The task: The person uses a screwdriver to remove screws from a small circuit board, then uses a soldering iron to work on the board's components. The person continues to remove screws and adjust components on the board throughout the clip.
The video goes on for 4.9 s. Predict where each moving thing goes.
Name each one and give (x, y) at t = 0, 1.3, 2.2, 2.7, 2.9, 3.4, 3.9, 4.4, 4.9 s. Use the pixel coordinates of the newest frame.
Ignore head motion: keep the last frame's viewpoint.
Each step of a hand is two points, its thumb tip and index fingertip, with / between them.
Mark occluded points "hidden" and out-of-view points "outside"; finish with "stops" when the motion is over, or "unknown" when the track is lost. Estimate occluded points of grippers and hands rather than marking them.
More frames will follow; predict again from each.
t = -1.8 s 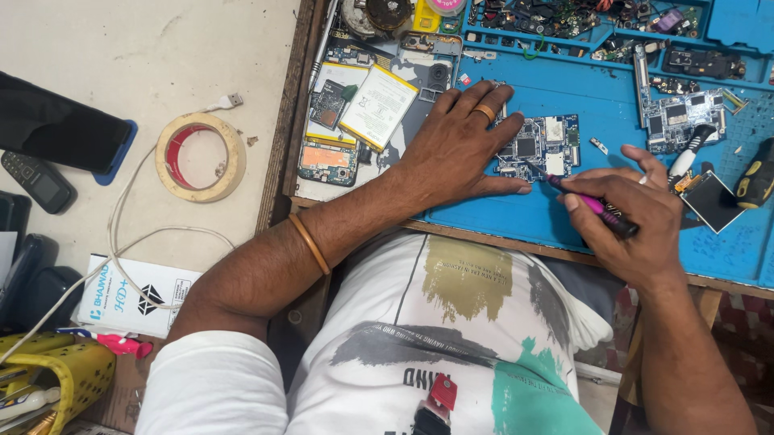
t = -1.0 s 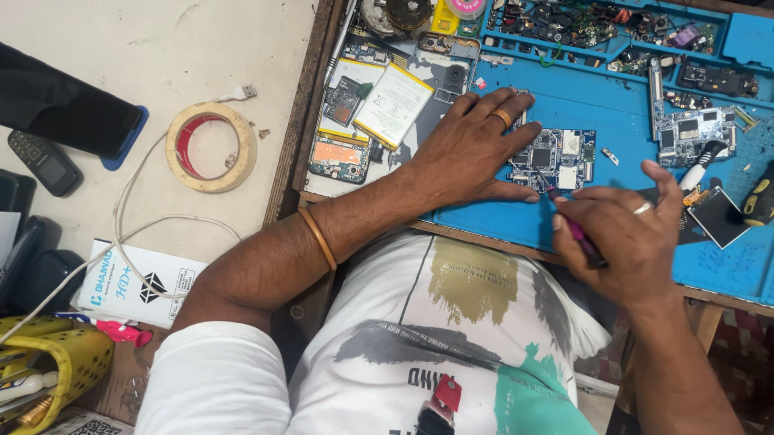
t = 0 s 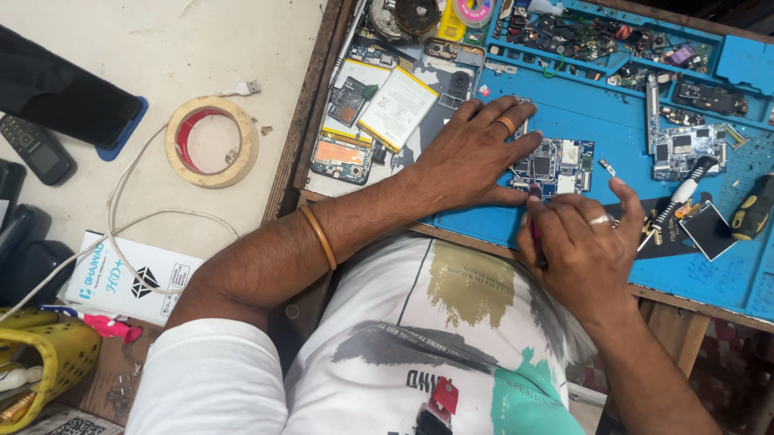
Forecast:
pink and black screwdriver: (536, 220) (636, 221) (596, 226) (580, 224) (578, 216) (576, 222) (567, 233) (573, 225) (602, 219)
small blue circuit board with white shields: (553, 164) (550, 178) (538, 172) stops
left hand: (526, 200)/(534, 136) (522, 218)/(526, 163) (508, 223)/(528, 143) (516, 223)/(526, 145) stops
right hand: (526, 216)/(534, 208) (615, 216)/(622, 212) (579, 226)/(582, 213) (566, 217)/(570, 210) (564, 215)/(571, 212) (563, 214)/(572, 213) (555, 225)/(562, 222) (557, 222)/(566, 218) (582, 215)/(589, 213)

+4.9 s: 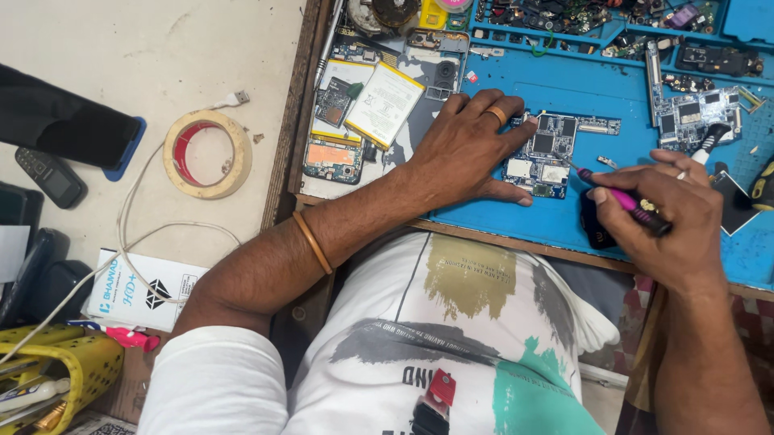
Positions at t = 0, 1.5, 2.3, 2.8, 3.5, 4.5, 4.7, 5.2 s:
pink and black screwdriver: (616, 196) (606, 198) (596, 203) (620, 201) (657, 193) (680, 182) (678, 183) (602, 194)
small blue circuit board with white shields: (544, 152) (547, 153) (547, 152) (547, 154) (544, 154) (558, 141) (554, 143) (549, 141)
left hand: (525, 209)/(529, 127) (526, 210)/(529, 126) (527, 210)/(529, 127) (527, 211)/(529, 127) (530, 213)/(525, 130) (520, 217)/(515, 169) (520, 197)/(532, 146) (529, 182)/(527, 127)
right hand: (593, 193)/(602, 190) (590, 196)/(599, 193) (577, 195)/(585, 190) (602, 193)/(602, 186) (677, 194)/(658, 198) (653, 180)/(654, 167) (656, 176)/(659, 165) (583, 196)/(590, 180)

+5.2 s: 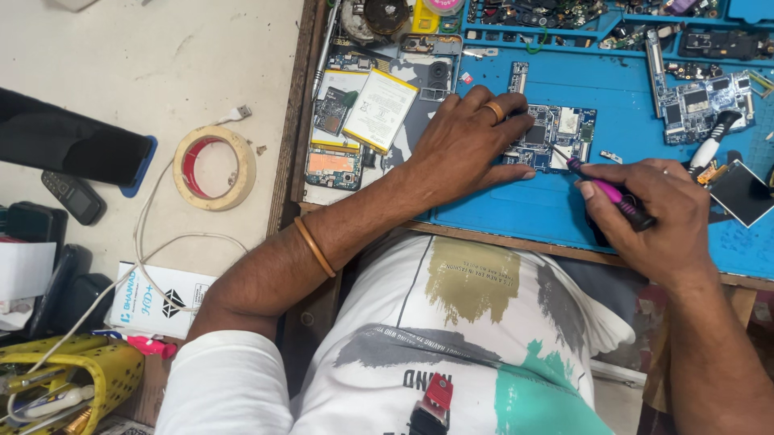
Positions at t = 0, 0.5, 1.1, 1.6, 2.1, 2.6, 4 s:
pink and black screwdriver: (603, 188) (581, 193) (576, 202) (580, 198) (582, 188) (614, 211) (626, 197)
left hand: (529, 178)/(525, 122) (529, 179)/(522, 128) (527, 180)/(520, 129) (528, 181)/(522, 128) (527, 182)/(521, 128) (515, 189)/(527, 122) (536, 175)/(527, 144)
right hand: (584, 191)/(591, 175) (565, 185)/(571, 180) (562, 190)/(569, 187) (568, 188)/(573, 186) (567, 183)/(573, 182) (591, 206)/(595, 195) (606, 192)/(611, 175)

